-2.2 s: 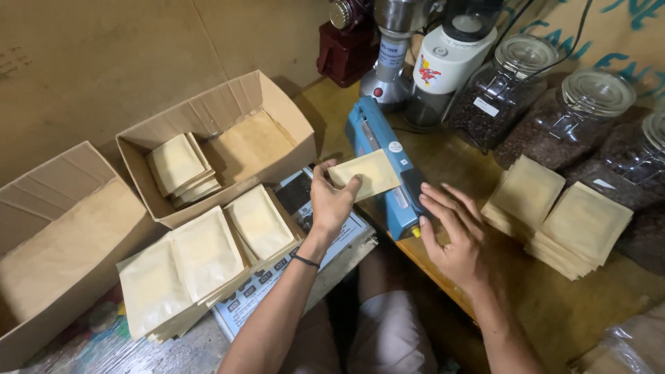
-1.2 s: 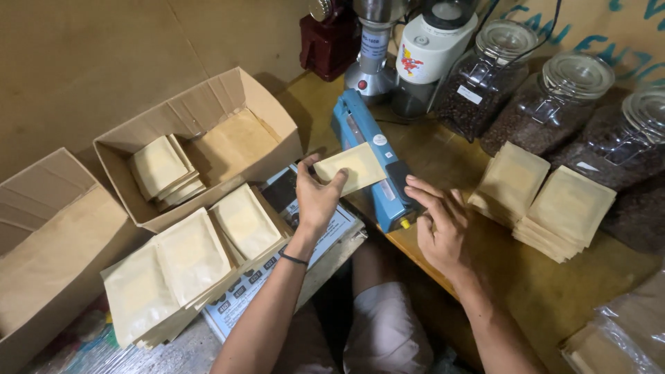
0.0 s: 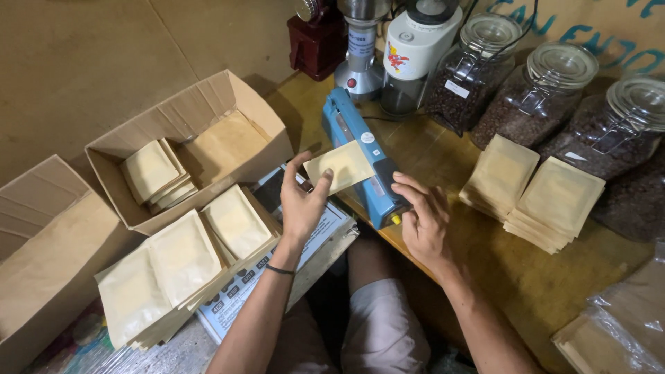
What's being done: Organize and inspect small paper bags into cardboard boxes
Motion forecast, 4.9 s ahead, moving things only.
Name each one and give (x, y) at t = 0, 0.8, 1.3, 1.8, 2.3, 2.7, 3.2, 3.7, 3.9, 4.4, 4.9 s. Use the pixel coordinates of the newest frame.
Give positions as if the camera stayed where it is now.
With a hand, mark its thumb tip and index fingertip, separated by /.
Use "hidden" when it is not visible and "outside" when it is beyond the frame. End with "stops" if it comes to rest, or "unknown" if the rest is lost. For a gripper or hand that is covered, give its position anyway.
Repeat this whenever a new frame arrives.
small kraft paper bag: (340, 167) (375, 200) (387, 215) (379, 201) (347, 168) (345, 168) (344, 169) (343, 168) (343, 169) (346, 172) (385, 205)
left hand: (326, 172)/(307, 153) (365, 206)/(358, 180) (376, 221)/(378, 199) (370, 209)/(367, 188) (332, 174)/(319, 167) (331, 174)/(319, 167) (331, 174)/(319, 168) (330, 172)/(315, 151) (333, 175)/(320, 155) (336, 178)/(305, 154) (374, 209)/(371, 180)
right hand: (414, 203)/(392, 186) (403, 208)/(410, 192) (426, 192)/(420, 201) (428, 189)/(425, 182) (407, 179)/(397, 147) (411, 196)/(389, 180) (415, 203)/(388, 185) (414, 207)/(392, 187) (414, 207)/(395, 187) (415, 207)/(402, 171) (404, 213)/(412, 221)

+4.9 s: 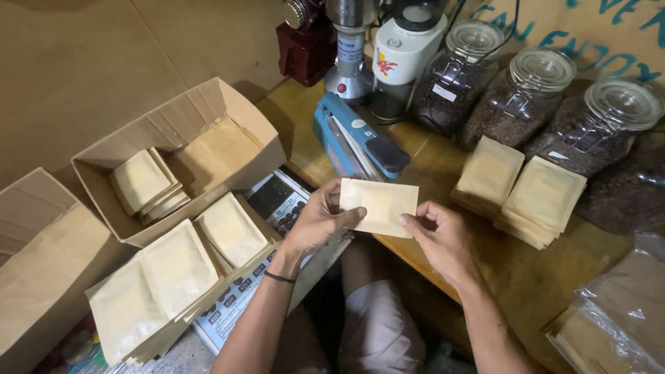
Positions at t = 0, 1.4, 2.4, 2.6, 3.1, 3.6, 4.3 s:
small kraft paper bag: (378, 208) (475, 176) (487, 174) stops
left hand: (369, 212)/(365, 184) (480, 183)/(459, 166) (490, 190)/(496, 171) (471, 231)/(467, 223) (232, 225)/(191, 195) (188, 224)/(187, 231) (128, 242)/(143, 243)
right hand: (399, 216)/(407, 224) (515, 197)/(525, 187) (541, 196)/(552, 190) (519, 196)/(522, 208) (307, 254)/(320, 262) (205, 211)/(178, 202) (127, 199)/(151, 176)

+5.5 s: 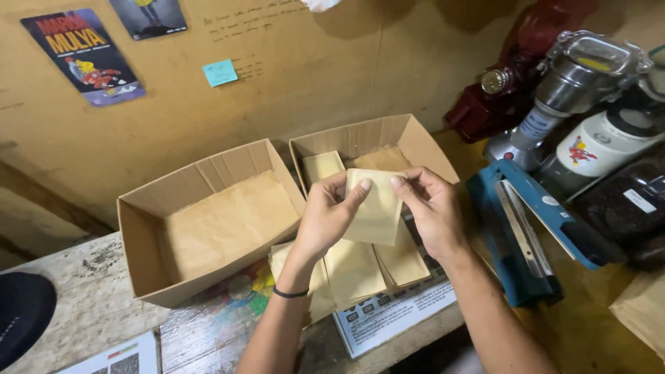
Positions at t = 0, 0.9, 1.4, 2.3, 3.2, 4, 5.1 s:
small kraft paper bag: (373, 207) (388, 214) (439, 241) (493, 233) stops
blue heat sealer: (527, 229) (527, 229) (527, 229) (527, 229) (542, 234) stops
left hand: (369, 183)/(366, 196) (384, 181)/(387, 188) (456, 237)/(445, 235) (510, 236)/(494, 234) (514, 230)/(499, 228) (512, 231)/(495, 230) (495, 232)/(467, 210)
right hand: (395, 179)/(392, 181) (403, 185)/(404, 190) (453, 226)/(455, 226) (584, 277)/(577, 284) (611, 294)/(597, 274) (609, 298)/(593, 278) (604, 304)/(592, 281)

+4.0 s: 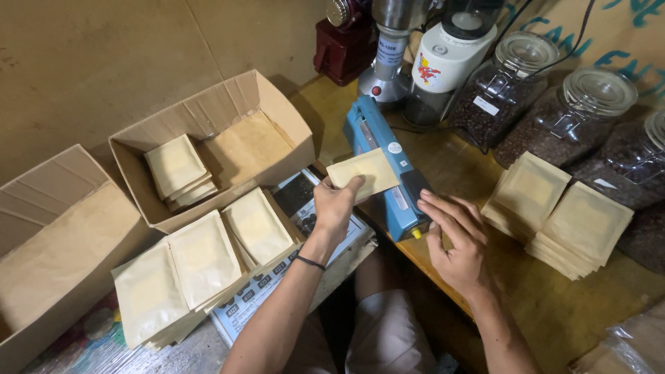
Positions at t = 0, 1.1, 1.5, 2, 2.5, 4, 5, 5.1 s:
small kraft paper bag: (363, 175) (361, 174) (362, 173) (363, 175) (364, 176) (384, 201) (404, 224) (405, 227)
left hand: (366, 172)/(357, 175) (347, 180)/(322, 163) (354, 180)/(333, 165) (355, 181)/(333, 167) (352, 182)/(332, 166) (377, 203)/(358, 171) (401, 230)/(396, 194) (404, 231)/(398, 194)
right hand: (437, 218)/(417, 204) (439, 224)/(420, 207) (440, 224)/(422, 203) (440, 218)/(419, 199) (441, 221)/(419, 202) (464, 207)/(459, 190) (460, 222)/(452, 229) (456, 223)/(453, 220)

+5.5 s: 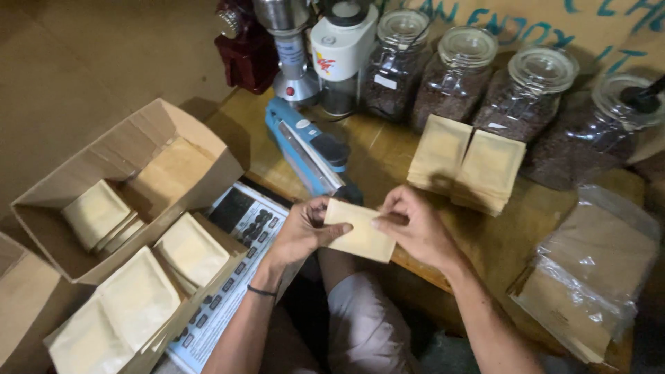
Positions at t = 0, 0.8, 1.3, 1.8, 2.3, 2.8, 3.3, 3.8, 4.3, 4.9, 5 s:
small kraft paper bag: (359, 230) (445, 142) (445, 145) (448, 148) (441, 155) stops
empty cardboard box: (26, 306) (26, 306) (26, 306) (26, 306) (26, 306) (26, 306) (26, 306) (26, 306) outside outside outside
left hand: (352, 229)/(348, 210) (446, 178)/(438, 150) (439, 168)/(439, 145) (446, 171)/(442, 147) (420, 196)/(414, 175) (288, 242)/(280, 233) (152, 236)/(105, 219) (160, 242)/(134, 226) (71, 254)/(32, 241) (66, 279)/(43, 262) (67, 281)/(43, 266)
right hand: (376, 223)/(385, 208) (458, 151)/(462, 143) (457, 157)/(449, 133) (443, 161)/(450, 134) (439, 154)/(448, 170) (297, 214)/(310, 226) (246, 224)/(236, 221) (135, 190)/(134, 190) (105, 195)/(104, 191) (96, 211)/(107, 197) (88, 211)/(108, 195)

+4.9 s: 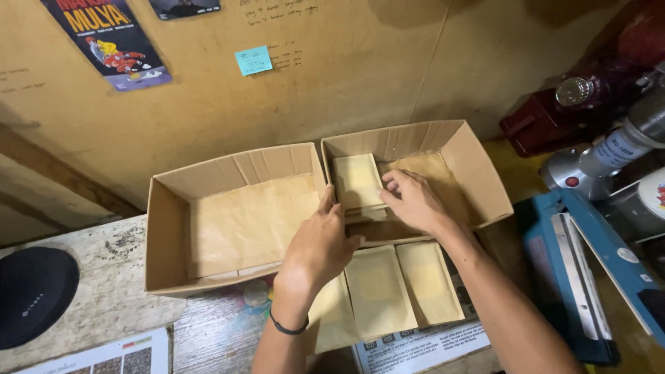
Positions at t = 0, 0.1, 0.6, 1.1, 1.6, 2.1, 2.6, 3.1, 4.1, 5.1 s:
small kraft paper bag: (357, 181) (357, 181) (355, 181) (357, 175) (429, 225) (496, 300) (506, 317) (559, 333) (565, 303) (552, 276)
blue heat sealer: (589, 272) (589, 272) (589, 272) (589, 272) (589, 272) (589, 272) (589, 272) (589, 272) (589, 272) (601, 288)
left hand: (358, 244)/(341, 213) (359, 248)/(342, 217) (348, 250)/(341, 215) (361, 255)/(351, 212) (413, 201)/(417, 211) (507, 269)/(503, 278) (500, 269)/(507, 287) (569, 349)/(552, 335) (560, 298)/(547, 292) (551, 273)/(537, 269)
right hand: (379, 191)/(385, 181) (373, 186)/(384, 178) (363, 194)/(378, 176) (365, 183)/(373, 179) (430, 248)/(441, 249) (531, 283)/(529, 294) (545, 304)/(544, 318) (609, 351)/(604, 363) (605, 326)/(590, 327) outside

